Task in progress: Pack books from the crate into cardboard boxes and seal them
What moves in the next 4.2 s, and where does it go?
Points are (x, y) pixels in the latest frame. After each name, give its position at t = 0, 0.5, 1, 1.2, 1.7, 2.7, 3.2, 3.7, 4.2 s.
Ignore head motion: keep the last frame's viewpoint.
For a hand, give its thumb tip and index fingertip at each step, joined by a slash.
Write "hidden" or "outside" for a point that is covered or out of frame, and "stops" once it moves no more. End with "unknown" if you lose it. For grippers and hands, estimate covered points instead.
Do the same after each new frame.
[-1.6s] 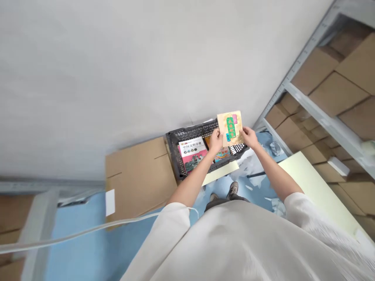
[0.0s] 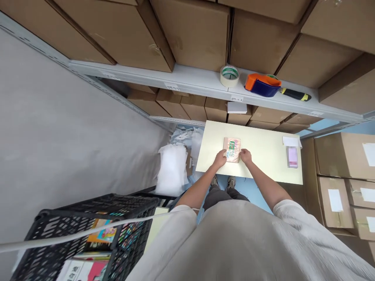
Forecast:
tan book with green title panel: (232, 150) (233, 150) (221, 147) (222, 149) (222, 149) (217, 149) (216, 147) (213, 136) (212, 133)
left hand: (225, 158)/(227, 150) (232, 156)/(230, 149) (217, 147)/(215, 139) (216, 152)/(215, 142) (217, 157)/(216, 146) unknown
right hand: (240, 154)/(239, 150) (238, 148)/(240, 150) (230, 151)/(230, 151) (230, 154)/(230, 152) (229, 154)/(230, 151) (223, 157)/(220, 156) (223, 165)/(219, 159) (219, 156)/(216, 147) (231, 146)/(230, 140)

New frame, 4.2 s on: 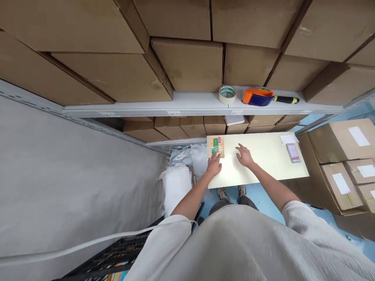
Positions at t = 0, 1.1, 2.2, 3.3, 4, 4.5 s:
black and yellow utility knife: (286, 99) (291, 103) hidden (287, 160) stops
orange and blue tape dispenser: (258, 97) (258, 97) (258, 97) (282, 109) (278, 151) (282, 147)
left hand: (221, 164)/(221, 154) (255, 163)/(255, 156) (254, 166)/(254, 160) (249, 162)/(250, 156) (255, 170)/(255, 165) (252, 168)/(251, 162)
right hand: (238, 154)/(235, 148) (293, 111)/(292, 106) (284, 148)/(282, 147) (282, 120)/(279, 116) (275, 157)/(274, 156) (271, 151)/(271, 150)

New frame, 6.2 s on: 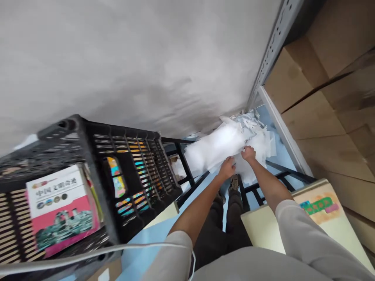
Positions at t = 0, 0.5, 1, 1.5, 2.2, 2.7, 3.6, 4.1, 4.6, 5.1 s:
tan book with green title panel: (318, 206) (318, 206) (318, 206) (318, 206) (318, 206) (318, 206) (318, 206) (315, 206) (314, 206) (349, 254)
translucent white foam wrapping sheet: hidden (217, 148) (216, 148) (217, 148) (261, 176) (297, 229) (280, 237) (275, 225) (271, 226) (276, 235)
left hand: (233, 166)/(235, 158) (229, 166)/(230, 159) (230, 167)/(231, 159) (231, 170)/(234, 161) (253, 206)/(262, 194) (279, 257)/(294, 238) (273, 239)/(286, 224) (267, 226)/(289, 215) (266, 226)/(289, 215) (267, 238)/(283, 227)
right hand: (242, 151)/(243, 149) (239, 146)/(242, 143) (242, 142)/(241, 141) (245, 138)/(244, 135) (313, 200)/(311, 184) outside/(326, 277) (306, 267)/(306, 252) (301, 219)/(304, 212) (303, 211)/(307, 213) (337, 256)/(336, 257)

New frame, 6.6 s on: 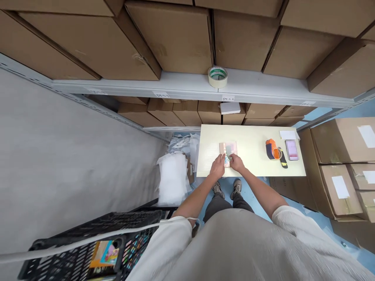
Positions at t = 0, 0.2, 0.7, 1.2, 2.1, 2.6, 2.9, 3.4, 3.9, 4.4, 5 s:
tan book with green title panel: (228, 152) (228, 151) (231, 151) (247, 151) (236, 152) (245, 151) (238, 152) (235, 152) (244, 150) stops
black and yellow utility knife: (283, 159) (283, 159) (283, 159) (283, 159) (283, 159) (283, 159) (283, 159) (283, 159) (283, 159) (281, 156) (262, 146)
translucent white foam wrapping sheet: (226, 155) (227, 153) (229, 153) (245, 151) (234, 153) (244, 152) (237, 153) (234, 153) (243, 151) stops
left hand: (222, 165)/(226, 153) (224, 165)/(230, 154) (229, 162)/(232, 155) (246, 152)/(247, 154) (227, 157)/(226, 152) (240, 161)/(242, 156) (232, 155)/(234, 154) (231, 162)/(230, 154) (239, 161)/(239, 152) (241, 162)/(240, 153) (230, 160)/(230, 153)
right hand: (232, 161)/(229, 157) (233, 163)/(229, 160) (237, 156)/(239, 155) (246, 155)/(251, 154) (242, 159)/(243, 155) (250, 153)/(253, 152) (239, 154)/(241, 155) (241, 158)/(243, 156) (271, 159)/(271, 157) (280, 162)/(280, 159) (260, 151)/(260, 146)

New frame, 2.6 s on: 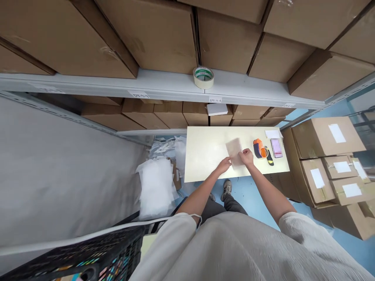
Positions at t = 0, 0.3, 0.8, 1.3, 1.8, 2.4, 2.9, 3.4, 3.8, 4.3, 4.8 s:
tan book with green title panel: (235, 152) (228, 154) (225, 154) (234, 151) stops
black and yellow utility knife: (270, 157) (270, 157) (270, 157) (270, 157) (269, 155) (251, 147) (213, 152) (207, 154) (210, 171) (217, 165) (240, 145)
translucent white foam wrapping sheet: (234, 153) (226, 155) (224, 155) (232, 152) (234, 151) (233, 153) (227, 154) stops
left hand: (230, 163)/(232, 157) (222, 157)/(224, 156) (221, 164)/(219, 156) (229, 162)/(228, 154) (231, 163)/(229, 154) (220, 162)/(220, 155) (197, 168)/(198, 160) (195, 171)/(198, 163) (194, 172)/(198, 163) (193, 173)/(197, 165) (206, 164)/(209, 158)
right hand: (240, 154)/(242, 153) (229, 156)/(231, 156) (231, 159)/(232, 157) (259, 159)/(259, 156) (267, 160)/(267, 157) (249, 151)/(249, 146) (214, 154)/(215, 154) (208, 157)/(211, 155) (214, 174)/(214, 171) (217, 167)/(221, 172) (239, 147)/(238, 146)

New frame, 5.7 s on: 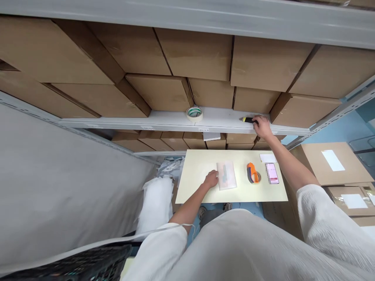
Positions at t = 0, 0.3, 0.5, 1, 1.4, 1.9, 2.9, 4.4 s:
tan book with green title panel: (226, 175) (226, 174) (227, 174) (226, 175) (212, 175) (209, 176) (192, 162) (190, 170)
translucent white foam wrapping sheet: (225, 175) (226, 174) (227, 174) (226, 175) (212, 175) (208, 176) (191, 162) (190, 170)
left hand: (216, 179)/(219, 173) (217, 179)/(220, 174) (219, 180)/(222, 175) (223, 182)/(224, 178) (208, 174)/(209, 175) (205, 181)/(203, 177) (190, 174)/(190, 168) (177, 215)/(175, 205)
right hand: (255, 124)/(251, 121) (239, 153)/(234, 151) (234, 171)/(232, 167) (231, 172)/(232, 171) (220, 174)/(220, 176) (217, 178)/(219, 177) (198, 163)/(199, 163) (188, 193)/(186, 192)

